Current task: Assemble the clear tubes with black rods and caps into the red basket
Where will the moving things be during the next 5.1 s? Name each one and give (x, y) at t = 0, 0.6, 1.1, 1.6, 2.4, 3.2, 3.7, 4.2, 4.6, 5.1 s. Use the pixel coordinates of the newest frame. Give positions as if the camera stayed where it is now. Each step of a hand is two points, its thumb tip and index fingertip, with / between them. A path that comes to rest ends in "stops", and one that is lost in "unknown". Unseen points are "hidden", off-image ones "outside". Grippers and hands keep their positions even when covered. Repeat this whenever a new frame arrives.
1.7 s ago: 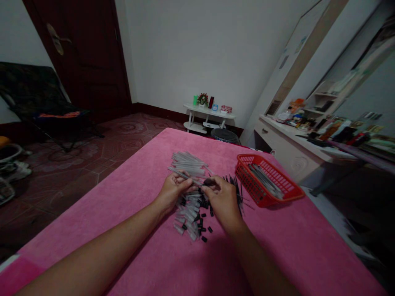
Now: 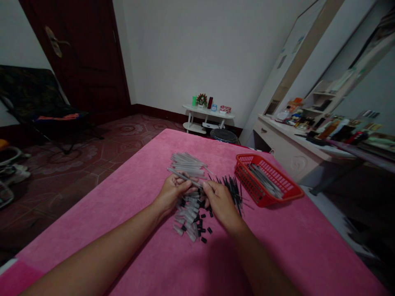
clear pen tube with black rod: (188, 180) (188, 180) (188, 180) (185, 171) (186, 176) (195, 185) (199, 189) (238, 162) hidden hidden
translucent pen cap: hidden hidden hidden hidden hidden (214, 182) (213, 189) (256, 168) hidden hidden
left hand: (192, 183)/(187, 177) (192, 183)/(188, 177) (192, 181)/(188, 176) (187, 175)/(191, 172) (187, 175)/(190, 182) (195, 186)/(197, 193) (193, 191)/(196, 188) (188, 180)/(192, 168) (187, 183)/(191, 182) (184, 182)/(188, 181)
right hand: (203, 184)/(202, 195) (203, 185)/(202, 196) (205, 184)/(203, 196) (202, 205)/(199, 204) (202, 205)/(201, 202) (217, 182)/(213, 181) (213, 189)/(211, 189) (261, 167)/(258, 166) (285, 167)/(286, 166) (232, 195)/(230, 192)

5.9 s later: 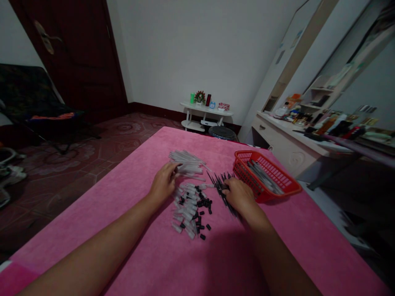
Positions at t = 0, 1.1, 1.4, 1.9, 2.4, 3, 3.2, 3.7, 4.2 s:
clear pen tube: (177, 169) (183, 177) (186, 179) (182, 169) (179, 160) (178, 169) (178, 170) stops
thin black rod: hidden (199, 186) (195, 186) (184, 169) (179, 160) hidden hidden hidden hidden
left hand: (180, 174)/(183, 168) (185, 173)/(185, 174) (190, 177)/(190, 178) (173, 169)/(174, 167) (168, 167)/(170, 165) (176, 167)/(177, 169) (178, 169)/(178, 170) (180, 171)/(179, 172) (180, 171)/(179, 174)
right hand: (226, 189)/(224, 189) (199, 191)/(195, 186) (199, 192)/(200, 179) (208, 180)/(206, 181) (204, 195)/(205, 193) (210, 189)/(211, 192) (208, 187)/(206, 182) (211, 186)/(208, 181) (213, 201)/(212, 200)

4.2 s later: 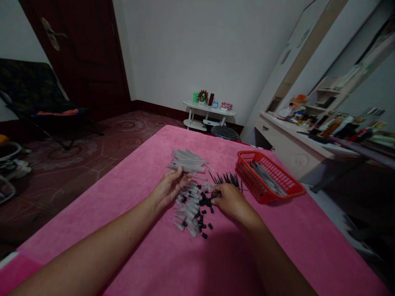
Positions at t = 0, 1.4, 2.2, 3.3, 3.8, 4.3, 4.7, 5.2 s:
clear pen tube: (183, 170) (191, 177) (191, 177) (190, 177) (190, 178) (183, 169) (179, 164) (186, 171)
left hand: (183, 169)/(182, 172) (194, 177)/(193, 176) stops
right hand: (215, 200)/(214, 200) (206, 183)/(203, 183) (205, 181)/(205, 190) (204, 182)/(204, 187) (202, 184)/(202, 194) (217, 184)/(217, 188) (211, 189)/(210, 182) (214, 188)/(213, 187)

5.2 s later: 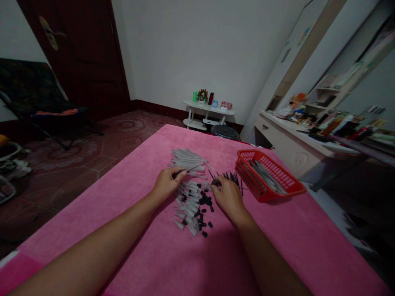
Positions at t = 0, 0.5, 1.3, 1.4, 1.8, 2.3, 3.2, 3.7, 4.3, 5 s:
clear pen tube: (186, 170) (188, 176) (195, 182) (195, 181) (197, 184) (203, 189) (191, 193) (201, 186) (203, 188) (271, 163)
translucent pen cap: (214, 184) (213, 184) (210, 182) (210, 181) (211, 185) (217, 192) (211, 192) (215, 186) (215, 188) (285, 170)
left hand: (186, 173)/(189, 170) (190, 177)/(192, 177) (193, 183)/(193, 186) (193, 182)/(192, 188) (192, 184)/(194, 184) (196, 189)/(198, 185) (166, 157)/(189, 165) (201, 186)/(198, 196) (197, 189)/(199, 194) (184, 177)/(189, 172)
right hand: (214, 187)/(213, 186) (213, 187)/(212, 185) (215, 182)/(210, 180) (214, 181)/(208, 180) (212, 185)/(207, 187) (216, 191)/(217, 195) (213, 193)/(210, 196) (217, 186)/(212, 186) (216, 189)/(211, 191) (285, 168)/(286, 171)

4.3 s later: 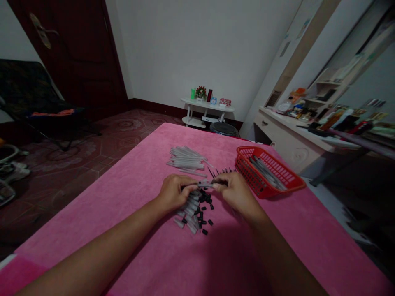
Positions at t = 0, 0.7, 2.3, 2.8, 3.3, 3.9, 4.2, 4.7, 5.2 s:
clear pen tube: (202, 186) (270, 160) hidden hidden hidden hidden hidden hidden hidden
translucent pen cap: (215, 186) (285, 165) hidden hidden hidden hidden hidden hidden hidden
left hand: (197, 187)/(198, 192) (183, 175)/(188, 170) (182, 177)/(185, 176) (182, 176)/(185, 176) (185, 178)/(191, 177) (183, 177)/(189, 175) (182, 178)/(188, 176) (182, 176)/(186, 176) (180, 170)/(182, 168)
right hand: (215, 186)/(211, 189) (285, 164)/(286, 167) unknown

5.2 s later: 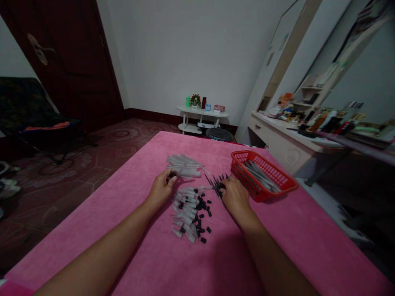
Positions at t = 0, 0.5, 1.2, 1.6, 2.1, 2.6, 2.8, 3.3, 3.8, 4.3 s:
clear pen tube: (173, 174) (184, 178) (191, 184) (188, 178) (176, 173) (189, 181) (189, 181) (193, 183) (193, 183) (194, 186)
thin black rod: hidden (213, 183) (210, 184) (212, 177) (177, 172) hidden hidden hidden hidden hidden
left hand: (176, 178)/(179, 176) (178, 182)/(186, 178) (181, 185)/(190, 182) (180, 183)/(187, 178) (177, 176)/(180, 171) (183, 185)/(190, 182) (183, 185)/(190, 182) (183, 187)/(191, 183) (183, 188)/(192, 185) (186, 188)/(192, 188)
right hand: (224, 189)/(222, 187) (215, 181)/(212, 181) (214, 185)/(210, 186) (211, 178)/(208, 175) (213, 202)/(206, 202) (211, 179)/(208, 177) (209, 182)/(209, 179) (211, 184)/(206, 182) (210, 184)/(205, 182) (213, 186)/(207, 187)

